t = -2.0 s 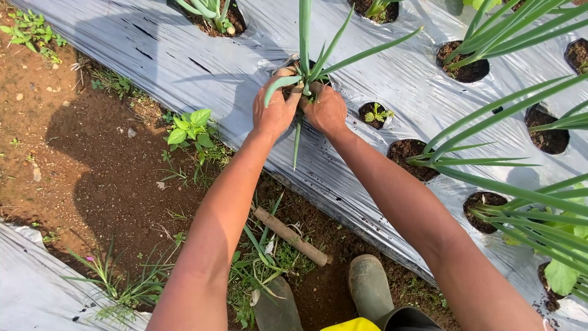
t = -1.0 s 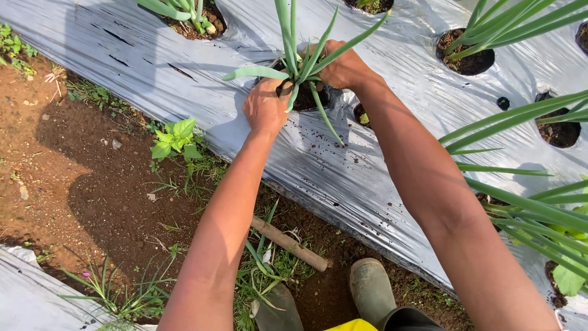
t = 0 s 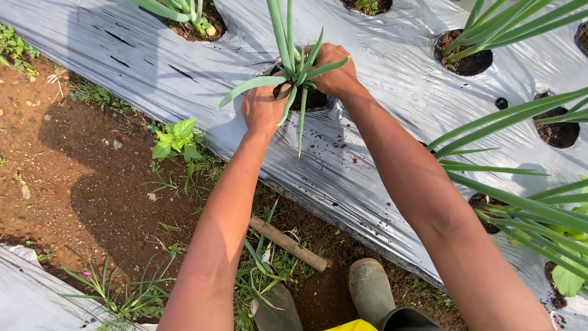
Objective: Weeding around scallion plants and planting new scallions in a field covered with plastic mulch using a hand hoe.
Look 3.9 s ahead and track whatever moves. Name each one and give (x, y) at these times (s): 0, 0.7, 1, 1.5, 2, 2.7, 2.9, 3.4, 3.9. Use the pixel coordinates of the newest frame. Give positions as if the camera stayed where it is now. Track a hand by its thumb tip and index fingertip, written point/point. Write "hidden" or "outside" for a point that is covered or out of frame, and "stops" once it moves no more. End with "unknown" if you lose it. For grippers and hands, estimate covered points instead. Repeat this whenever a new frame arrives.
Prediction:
weed tuft with long scallion leaf: (311, 59) (319, 94) (312, 100) (299, 106) (291, 105) (292, 115) (292, 121) (245, 216) (248, 240)
left hand: (288, 83)/(287, 81) (282, 93)/(283, 93) (273, 96)/(278, 85) (267, 107)/(268, 103) (260, 127)/(266, 111) (264, 139)/(266, 115) (262, 140)/(262, 120) (229, 143)/(225, 125) (204, 137)/(207, 130)
right hand: (296, 66)/(303, 52) (324, 101)/(321, 96) (316, 110)/(314, 103) (302, 109)/(299, 112) (284, 120)/(291, 121) (299, 133)/(294, 121) (286, 143)/(291, 133) (233, 265)/(239, 248) (240, 244)/(239, 238)

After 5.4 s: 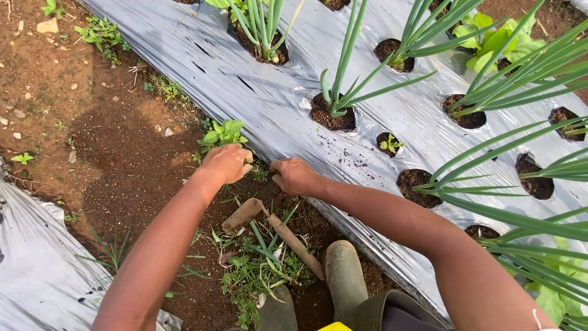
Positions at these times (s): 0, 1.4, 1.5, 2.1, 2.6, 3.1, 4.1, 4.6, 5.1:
broad-leaved bright green weed: (223, 134) (223, 134) (223, 134) (223, 134) (223, 134) (223, 134) (228, 134) (236, 150) (235, 154)
left hand: (250, 166)/(248, 163) (234, 176)/(238, 173) (232, 176)/(235, 172) (235, 187)/(239, 188) (233, 188)/(234, 182) (234, 187)/(240, 185) (233, 159)/(228, 151) (237, 161)/(231, 158) (233, 164)/(232, 165)
right hand: (277, 181)/(276, 178) (274, 211)/(270, 205) (264, 198)/(263, 189) (251, 160)/(249, 160) (250, 179)/(245, 166) (253, 172)/(251, 173) (251, 197)/(244, 186) (242, 166)/(242, 160) (242, 144)/(239, 144)

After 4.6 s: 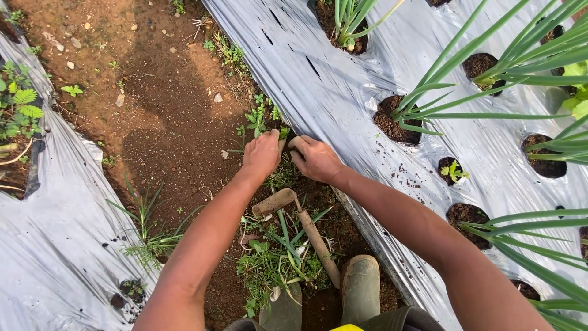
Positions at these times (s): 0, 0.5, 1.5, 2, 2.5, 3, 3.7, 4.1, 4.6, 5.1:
wooden-handled hand hoe: (308, 224) (308, 224) (308, 224) (308, 224) (308, 224) (308, 224) (308, 224) (308, 224) (317, 222) (325, 226)
broad-leaved bright green weed: (283, 134) (281, 139) (277, 145) (275, 167) (277, 170) (276, 166) (272, 162) (264, 168) (249, 181) (259, 176)
left hand: (283, 146)/(276, 142) (278, 150)/(276, 150) (272, 150)/(275, 147) (266, 171)/(272, 166) (271, 177)/(270, 175) (269, 174)/(267, 170) (265, 170)/(263, 166) (252, 169)/(253, 172) (235, 177)/(236, 183) (251, 177)/(252, 170)
right hand: (290, 155)/(291, 149) (292, 130)/(287, 128) (289, 141)/(283, 141) (280, 123)/(276, 117) (282, 130)/(281, 128) (291, 135)/(293, 134) (275, 143)/(288, 146) (289, 185)/(296, 184) (304, 228)/(315, 226) (313, 224)/(320, 225)

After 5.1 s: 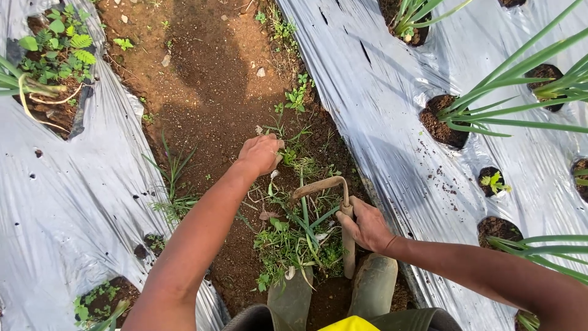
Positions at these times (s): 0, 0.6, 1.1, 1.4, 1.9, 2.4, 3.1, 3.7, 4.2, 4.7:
wooden-handled hand hoe: (347, 217) (314, 92) (237, 123) stops
broad-leaved bright green weed: (288, 156) (288, 162) (285, 178) (264, 167) stops
small leafy weed sprig: (297, 98) (297, 98) (297, 98) (297, 98) (288, 98) (281, 102) hidden hidden hidden hidden
small round-leaved weed: hidden hidden (299, 80) (299, 80) (299, 80) (299, 80) (299, 80) (294, 87) (281, 103) (277, 109)
left hand: (280, 157)/(282, 149) (283, 167)/(285, 154) (285, 207)/(288, 179) (277, 174)/(272, 161) (277, 190)/(270, 167) stops
right hand: (339, 211)/(345, 214) (301, 79)/(314, 87) (257, 106)/(258, 106) (297, 100)/(294, 95) (292, 102)/(294, 101) (288, 109)/(288, 101) (283, 124)/(293, 116) (303, 81)/(302, 87) (298, 94)/(294, 86) (283, 122)/(280, 108)

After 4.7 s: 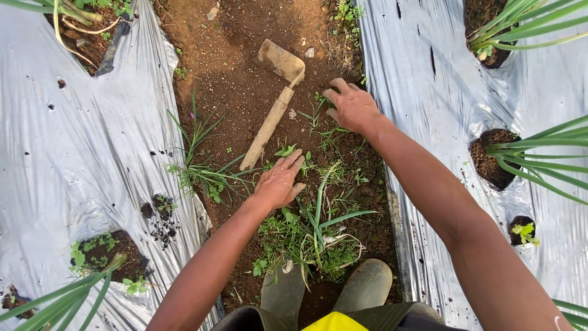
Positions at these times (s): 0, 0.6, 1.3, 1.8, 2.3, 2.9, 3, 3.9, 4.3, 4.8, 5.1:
broad-leaved bright green weed: (296, 156) (296, 156) (296, 156) (296, 156) (296, 156) (314, 165) (313, 166) hidden hidden hidden hidden
left hand: (303, 186)/(303, 158) (303, 187)/(303, 158) (303, 188)/(304, 160) (303, 188)/(304, 159) (303, 194)/(304, 167) (317, 195)/(327, 174) (313, 198)/(326, 179) (319, 181)/(319, 168) (318, 188)/(322, 173) (317, 187)/(321, 172) (313, 183)/(316, 168)
right hand: (326, 114)/(327, 99) (324, 125)/(334, 114) (332, 133)/(339, 126) (318, 138)/(331, 140) (327, 141)/(332, 147) (321, 215)/(328, 215) (320, 208)/(323, 203) (322, 164)/(339, 168) (329, 155)/(333, 161) (336, 148)/(344, 155) (334, 133)/(341, 133)

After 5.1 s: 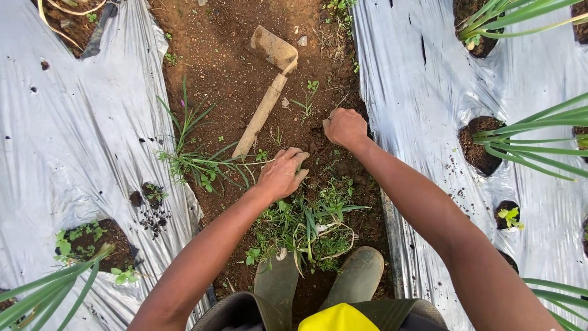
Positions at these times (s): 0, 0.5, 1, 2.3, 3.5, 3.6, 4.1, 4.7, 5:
left hand: (306, 172)/(309, 157) (280, 150)/(279, 145) (277, 148)/(274, 143) (263, 159)/(261, 150) (282, 165)/(285, 168) (288, 179)/(294, 178) (286, 184)/(293, 177) (298, 189)/(310, 166) (297, 193)/(308, 172)
right hand: (326, 123)/(333, 123) (308, 127)/(308, 122) (306, 122)/(312, 119) (285, 155)/(285, 143) (291, 198)/(292, 200) (295, 205)/(296, 204) (331, 174)/(335, 171) (337, 166)/(338, 162) (329, 164)/(331, 161)

